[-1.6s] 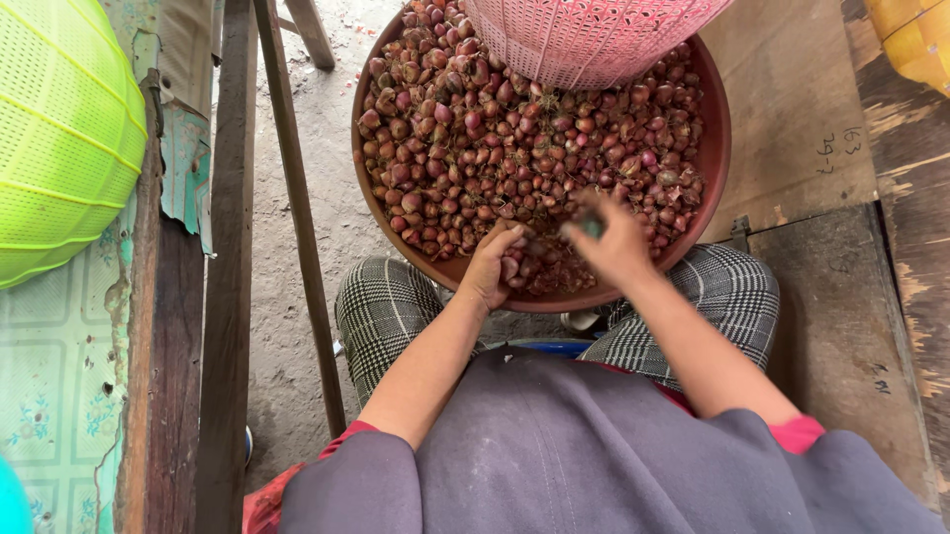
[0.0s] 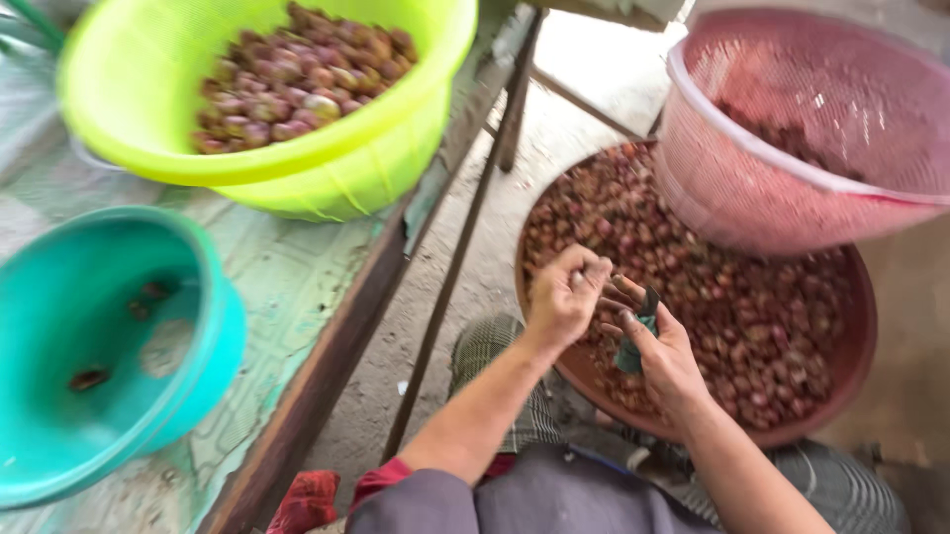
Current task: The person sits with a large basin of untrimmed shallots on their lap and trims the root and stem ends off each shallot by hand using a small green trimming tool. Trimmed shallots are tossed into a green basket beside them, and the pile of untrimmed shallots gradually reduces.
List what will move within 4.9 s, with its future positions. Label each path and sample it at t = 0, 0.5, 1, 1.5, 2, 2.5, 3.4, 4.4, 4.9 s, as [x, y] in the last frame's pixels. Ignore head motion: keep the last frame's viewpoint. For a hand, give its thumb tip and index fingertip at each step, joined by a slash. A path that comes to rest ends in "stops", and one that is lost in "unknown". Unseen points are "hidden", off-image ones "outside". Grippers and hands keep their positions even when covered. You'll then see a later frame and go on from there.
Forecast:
small green-handled trimming knife: [637, 334] [671, 363] [671, 381] [692, 390] [703, 411] [696, 396] [685, 371] [726, 367] [693, 377]
small red shallot: hidden hidden hidden [656, 370] [680, 377] [658, 360] [643, 361] hidden hidden
left hand: [599, 265]/[595, 280] [533, 193]/[508, 171] [572, 296]/[574, 284] [656, 376]/[648, 360] [669, 379]/[666, 362] [654, 361]/[645, 355] [658, 378]/[650, 348] [617, 348]/[614, 340] [641, 367]/[640, 358]
right hand: [623, 315]/[620, 284] [660, 341]/[657, 315] [648, 377]/[651, 354] [670, 379]/[668, 369] [706, 388]/[693, 362] [673, 377]/[667, 357] [662, 366]/[662, 357] [704, 366]/[711, 344] [667, 378]/[671, 358]

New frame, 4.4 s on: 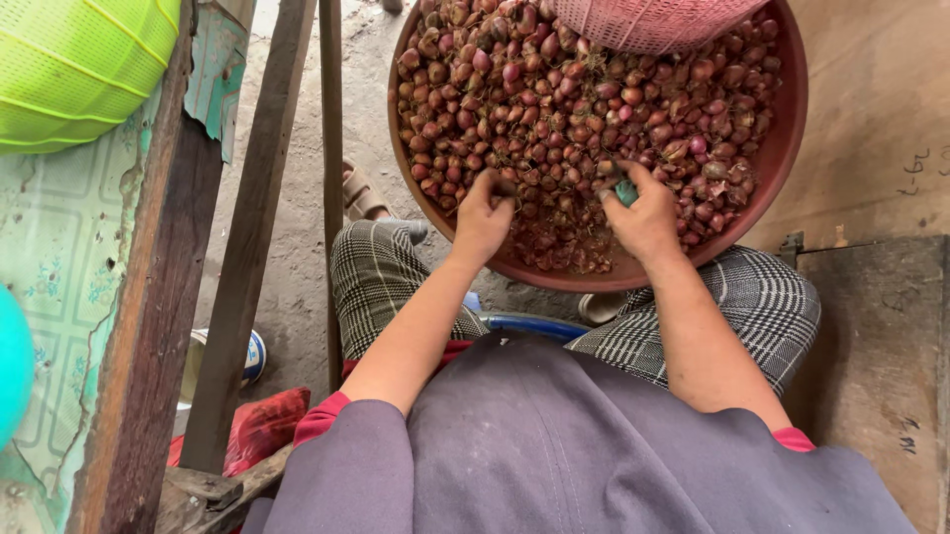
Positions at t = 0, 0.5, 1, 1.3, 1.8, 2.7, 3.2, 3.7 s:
small green-handled trimming knife: [623, 190] [590, 210] [584, 209] [587, 205] [591, 199] [594, 208] [595, 213] [574, 222]
left hand: [513, 199]/[509, 190] [542, 212]/[540, 202] [544, 211]/[545, 205] [545, 212]/[545, 206] [547, 215]/[550, 204] [546, 212]/[539, 204] [543, 210]/[544, 204] [521, 197]/[528, 206]
right hand: [601, 195]/[608, 168] [563, 219]/[567, 195] [563, 213]/[565, 200] [563, 211]/[565, 195] [570, 204]/[573, 201] [563, 216]/[557, 201] [566, 213]/[576, 176] [553, 224]/[558, 199]

